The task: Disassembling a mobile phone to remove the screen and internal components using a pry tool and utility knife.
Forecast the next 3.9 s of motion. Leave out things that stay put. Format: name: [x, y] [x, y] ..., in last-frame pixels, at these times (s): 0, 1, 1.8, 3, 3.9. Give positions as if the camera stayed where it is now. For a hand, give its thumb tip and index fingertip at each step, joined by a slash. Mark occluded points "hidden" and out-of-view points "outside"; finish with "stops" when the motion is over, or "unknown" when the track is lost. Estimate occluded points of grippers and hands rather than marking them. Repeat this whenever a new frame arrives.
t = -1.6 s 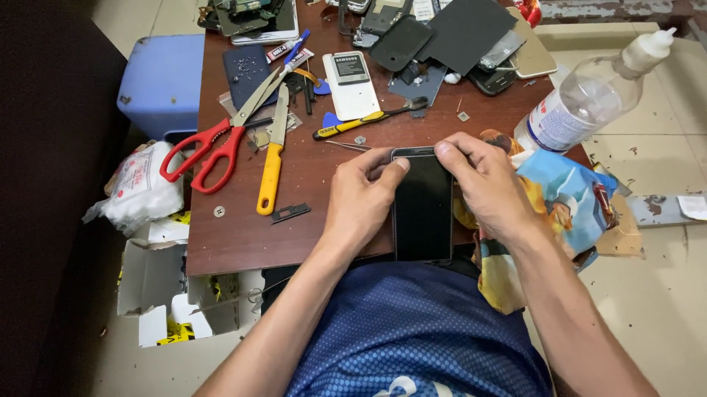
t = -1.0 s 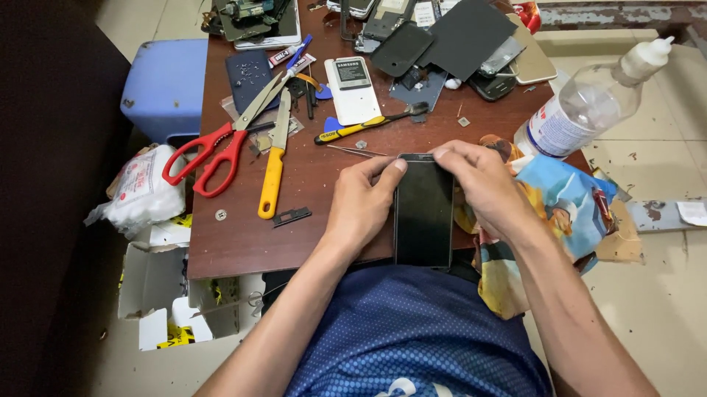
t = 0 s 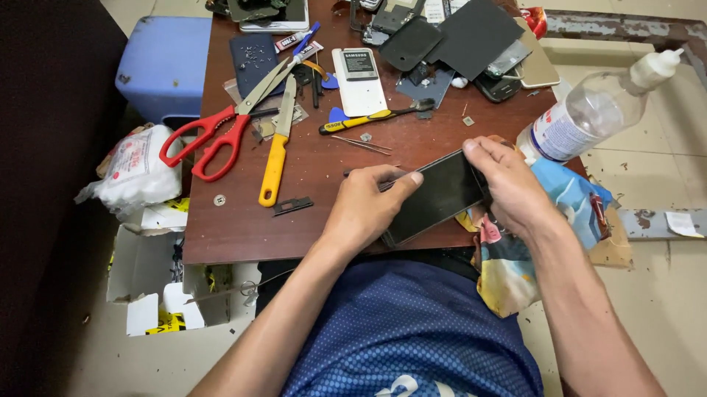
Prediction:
dark-screen gray smartphone: [434, 198] [439, 140] [444, 124] [441, 126] [448, 172]
small black plastic strip: [294, 205] hidden [446, 169] [439, 174] hidden
left hand: [417, 182]/[414, 183] [299, 195]/[311, 192] [426, 158]/[425, 149] [442, 195]/[424, 166] [422, 165]/[427, 179]
right hand: [471, 145]/[459, 154] [503, 134]/[493, 146] [467, 167]/[463, 137] [465, 168]/[462, 139] [485, 122]/[468, 121]

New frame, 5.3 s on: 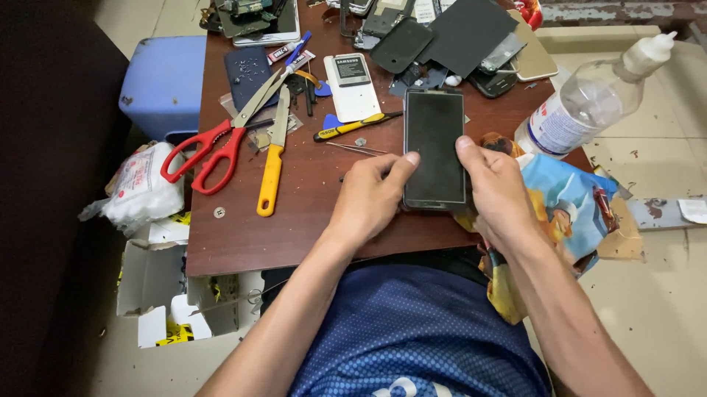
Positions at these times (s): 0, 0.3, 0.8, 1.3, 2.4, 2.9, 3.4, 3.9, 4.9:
dark-screen gray smartphone: [434, 150] [402, 131] [405, 128] [417, 118] [457, 134] [463, 138] [462, 141] [482, 146] [438, 180]
left hand: [412, 160]/[417, 178] [385, 147]/[398, 167] [382, 144]/[405, 156] [394, 139]/[406, 153] [412, 170]/[418, 187] [446, 171]/[445, 146] [441, 174]/[443, 156] [436, 175]/[446, 162] [449, 196]/[429, 199]
right hand: [464, 139]/[445, 155] [445, 160]/[434, 198] [447, 155]/[436, 190] [433, 162]/[428, 191] [494, 109]/[470, 104] [496, 111]/[491, 109] [512, 110]/[477, 98] [526, 120]/[503, 113] [500, 120]/[453, 135]

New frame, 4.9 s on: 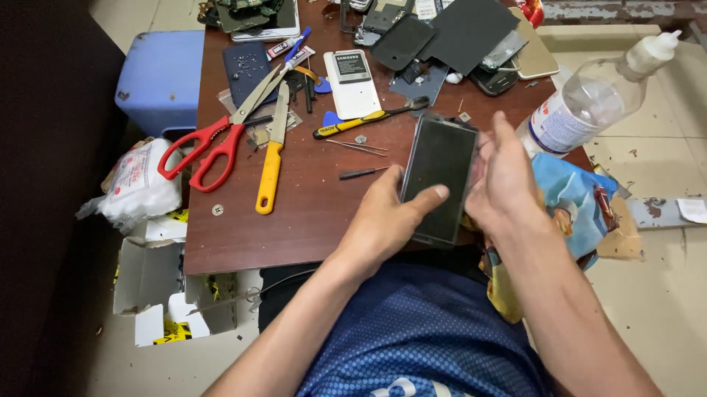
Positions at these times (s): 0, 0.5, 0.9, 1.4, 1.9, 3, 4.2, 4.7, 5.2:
dark-screen gray smartphone: [440, 180] [427, 174] [425, 173] [413, 170] [420, 168] [423, 130] [300, 35] [275, 0] [306, 29]
white-front phone with black open back: [386, 12] [386, 12] [386, 12] [386, 12] [386, 12] [386, 12] [386, 12] [386, 12] outside
black rounded phone back cover: [401, 43] [401, 43] [401, 43] [401, 43] [401, 43] [401, 43] [411, 7] [399, 56] [399, 56]
left hand: [452, 196]/[431, 199] [435, 186]/[431, 193] [435, 189]/[427, 191] [401, 155]/[409, 175] [412, 150]/[413, 192] [436, 174]/[432, 190] [285, 30]/[288, 36] outside outside
right hand: [503, 120]/[456, 134] [456, 155]/[438, 136] [453, 157]/[441, 139] [448, 167]/[426, 162] [449, 171]/[431, 174] [459, 160]/[444, 173] [365, 40]/[366, 27] [368, 17]/outside outside

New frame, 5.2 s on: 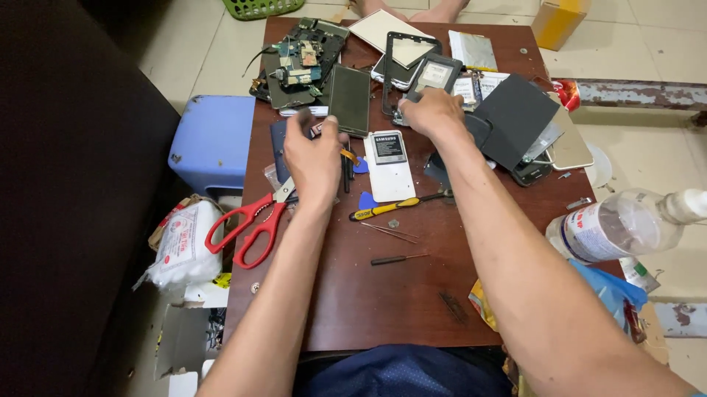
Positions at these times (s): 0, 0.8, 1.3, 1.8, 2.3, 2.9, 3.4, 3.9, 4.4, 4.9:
white-front phone with black open back: [433, 81] [421, 87] [419, 195] [459, 239] [477, 243] [455, 298] [483, 272] [506, 259] [513, 269] [511, 269]
yellow-handled knife: [310, 243] [310, 243] [310, 243] [310, 243] [310, 243] [310, 243] [310, 243] [358, 284] [423, 340] [457, 334]
left hand: [328, 120]/[308, 113] [343, 153]/[344, 148] [442, 264]/[405, 234] [461, 328]/[450, 294] [459, 337]/[459, 290] [438, 326]/[445, 328] [364, 265]/[352, 262] [327, 241]/[317, 233] [466, 336]/[467, 320] [506, 328]/[500, 308]
right hand: [403, 103]/[421, 99] [426, 98]/[430, 89] [448, 270]/[453, 232] [481, 329]/[471, 292] [499, 318]/[484, 307] [510, 304]/[480, 296] [515, 278]/[464, 277] [566, 273]/[492, 249] [563, 269]/[521, 276] [550, 270]/[521, 281]

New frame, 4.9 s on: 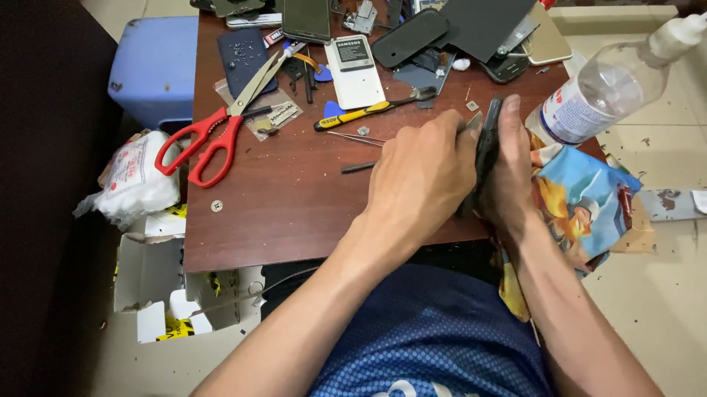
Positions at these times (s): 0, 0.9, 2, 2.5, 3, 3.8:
white-front phone with black open back: [483, 154] [484, 142] [473, 148] [474, 144] [473, 147] [480, 140]
left hand: [467, 138]/[463, 137] [455, 149]/[449, 153] [441, 170]/[441, 164] [456, 148]/[444, 157] [455, 151]/[445, 161] [442, 156]/[442, 156]
right hand: [514, 101]/[487, 128] [513, 97]/[493, 124] [498, 98]/[486, 131] [501, 95]/[488, 128] [500, 96]/[487, 128] [487, 100]/[486, 126]

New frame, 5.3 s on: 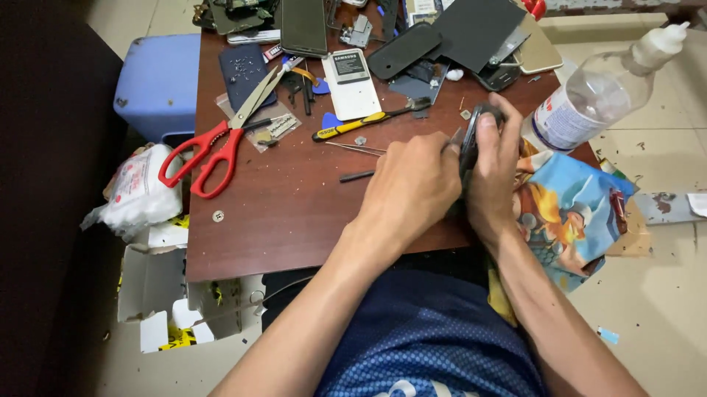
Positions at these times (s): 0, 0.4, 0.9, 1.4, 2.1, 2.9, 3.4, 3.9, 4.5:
white-front phone with black open back: [472, 152] [470, 150] [463, 159] [467, 150] [470, 163] [484, 123] [460, 161] [444, 168] [433, 160]
yellow-handled knife: [414, 201] hidden hidden hidden [385, 208] [383, 193] [363, 209] [344, 219] [340, 215]
left hand: [449, 150]/[449, 167] [452, 152]/[448, 167] [444, 151]/[447, 160] [436, 156]/[427, 163] [430, 155]/[436, 166] [421, 146]/[425, 147] [423, 162]/[419, 170] [409, 175]/[404, 185] [395, 168]/[391, 180]
right hand: [482, 118]/[489, 97] [481, 115]/[485, 100] [477, 115]/[481, 101] [480, 116]/[488, 105] [493, 124]/[497, 103] [452, 139]/[497, 68] [424, 173]/[459, 120] [418, 176]/[443, 127] [402, 178]/[434, 118]

